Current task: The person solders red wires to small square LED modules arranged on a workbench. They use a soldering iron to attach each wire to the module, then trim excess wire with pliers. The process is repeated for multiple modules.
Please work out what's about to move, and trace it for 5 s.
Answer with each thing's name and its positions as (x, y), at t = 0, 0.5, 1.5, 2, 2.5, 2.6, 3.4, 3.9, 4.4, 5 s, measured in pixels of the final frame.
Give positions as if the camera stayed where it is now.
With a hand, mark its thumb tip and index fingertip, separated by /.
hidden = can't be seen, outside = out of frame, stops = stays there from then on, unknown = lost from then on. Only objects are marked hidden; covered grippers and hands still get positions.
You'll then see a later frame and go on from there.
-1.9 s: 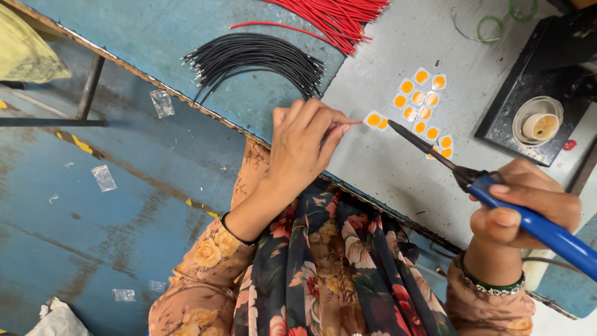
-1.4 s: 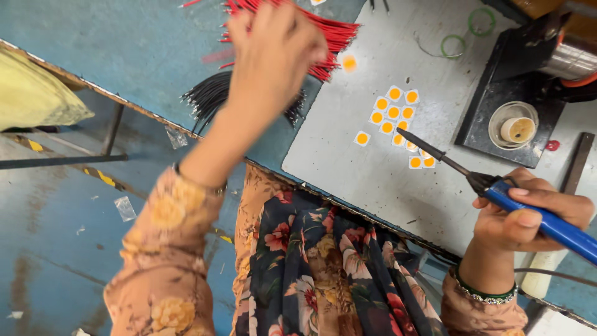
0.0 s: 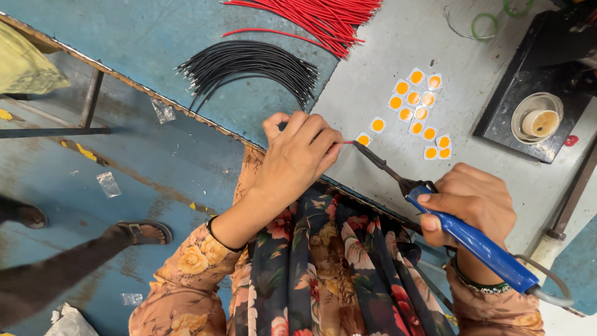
blue soldering iron: (437, 207) (460, 198) (438, 205) (419, 219) (433, 207) (432, 207) (435, 203) (412, 222) (446, 209) (540, 190)
red wire: (341, 143) (342, 143) (341, 142) (341, 142) (341, 143) (341, 143) (342, 143) (343, 143) (343, 142) (347, 98)
square LED module: (364, 141) (364, 141) (364, 141) (364, 141) (364, 141) (364, 141) (364, 141) (364, 141) (364, 141) (369, 101)
left hand: (340, 146)/(338, 142) (340, 145)/(336, 141) (340, 146)/(336, 140) (339, 146)/(336, 141) (339, 146)/(336, 141) (339, 146)/(335, 141) (340, 147)/(338, 140) (334, 145)/(338, 140) (334, 143)/(338, 139) (338, 95)/(339, 87)
right hand: (419, 211)/(432, 196) (455, 207)/(459, 187) (420, 210)/(433, 196) (399, 217)/(415, 204) (418, 217)/(433, 200) (416, 215)/(430, 198) (417, 205)/(432, 194) (392, 214)/(403, 206) (431, 216)/(445, 199) (583, 226)/(574, 195)

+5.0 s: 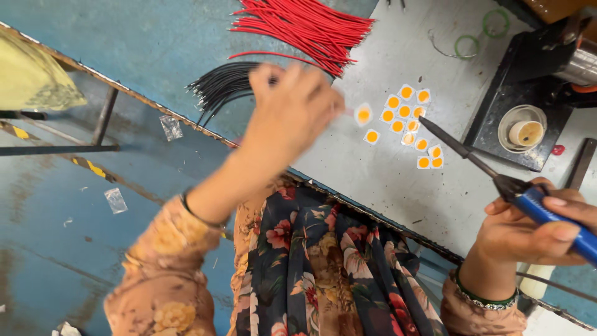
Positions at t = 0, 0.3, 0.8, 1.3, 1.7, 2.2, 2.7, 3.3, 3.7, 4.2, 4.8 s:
blue soldering iron: (528, 198) (536, 208) (539, 198) (530, 198) (539, 196) (542, 196) (543, 195) (541, 198) (521, 220) (528, 225) (531, 221)
square LED module: (372, 136) (372, 136) (372, 136) (370, 145) (379, 151) (382, 160) stops
square LED module: (388, 116) (388, 116) (388, 116) (388, 116) (388, 116) (392, 113) (375, 137) stops
square LED module: (393, 103) (393, 103) (393, 103) (393, 103) (393, 103) (396, 100) (385, 124) stops
red wire: hidden hidden hidden hidden hidden hidden hidden (318, 37) (307, 144) (328, 150) (325, 134)
right hand: (569, 231)/(562, 202) (584, 239)/(580, 211) (582, 230)/(579, 204) (564, 222)/(563, 197) (574, 222)/(571, 200) (580, 216)/(575, 198) (585, 225)/(572, 203) (579, 229)/(569, 205) (563, 252)/(550, 220) (570, 251)/(546, 225) (573, 248)/(552, 220)

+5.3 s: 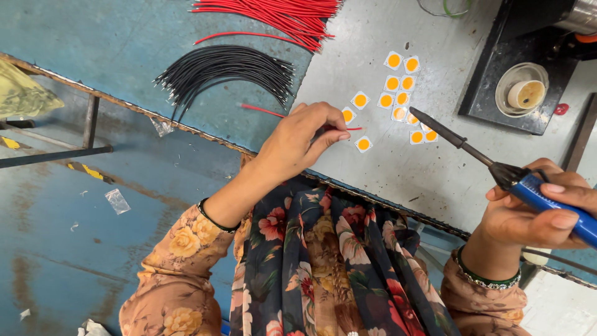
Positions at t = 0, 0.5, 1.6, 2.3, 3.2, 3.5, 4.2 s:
blue soldering iron: (524, 187) (521, 185) outside outside outside stops
red wire: (300, 119) (296, 122) (303, 100) (335, 111) (450, 64) (446, 61) (450, 54)
left hand: (347, 138)/(342, 128) (347, 131)/(345, 123) (355, 111)/(355, 102) (389, 131)/(394, 121) (493, 97)/(501, 89) (479, 91)/(496, 85) (481, 91)/(499, 87)
right hand: (565, 216)/(559, 182) (560, 215)/(558, 184) outside outside outside stops

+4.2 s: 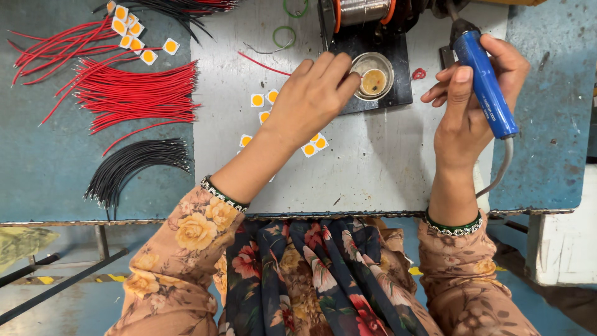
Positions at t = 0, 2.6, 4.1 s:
red wire: (297, 76) (246, 213) (268, 224)
left hand: (341, 87)/(348, 78) (248, 215)/(254, 208) (277, 218)/(285, 215)

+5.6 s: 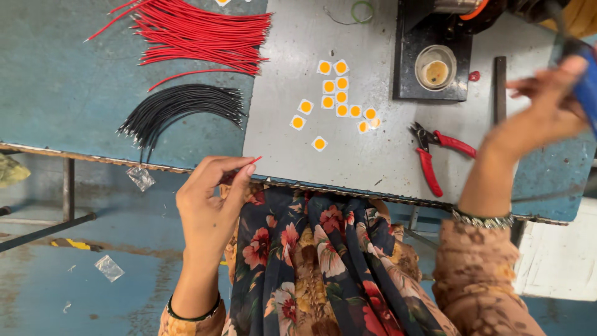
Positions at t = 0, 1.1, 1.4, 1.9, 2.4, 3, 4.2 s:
blue soldering iron: (580, 65) (449, 197) (384, 209) (379, 209) (378, 210) (373, 210) (373, 214)
red wire: (238, 169) (227, 168) (228, 163) (228, 163) (228, 163) (229, 162) (229, 154)
left hand: (252, 166)/(248, 158) (278, 168)/(273, 163) (282, 165)/(277, 160) (281, 165)/(277, 160) (279, 165)/(278, 161) (275, 169)/(279, 160) (280, 169)/(282, 162)
right hand: (568, 70)/(564, 71) (490, 225)/(478, 193) (384, 228)/(401, 198) (371, 220)/(384, 193) (370, 220)/(381, 195) (357, 217)/(370, 195) (352, 223)/(365, 197)

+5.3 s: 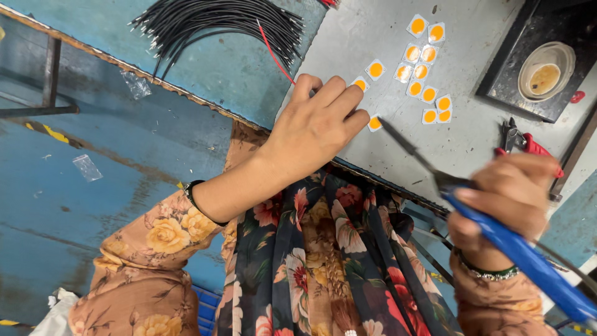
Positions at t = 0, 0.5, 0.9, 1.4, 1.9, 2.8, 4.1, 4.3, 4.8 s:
blue soldering iron: (472, 207) (553, 185) (568, 185) (594, 165) outside outside (448, 176) (447, 174) (441, 173)
right hand: (460, 213)/(479, 194) (577, 222)/(576, 185) (592, 217)/(592, 180) outside outside/(577, 189) outside/(581, 200) (435, 186)/(467, 162) (432, 187)/(464, 163) (425, 181)/(458, 159)

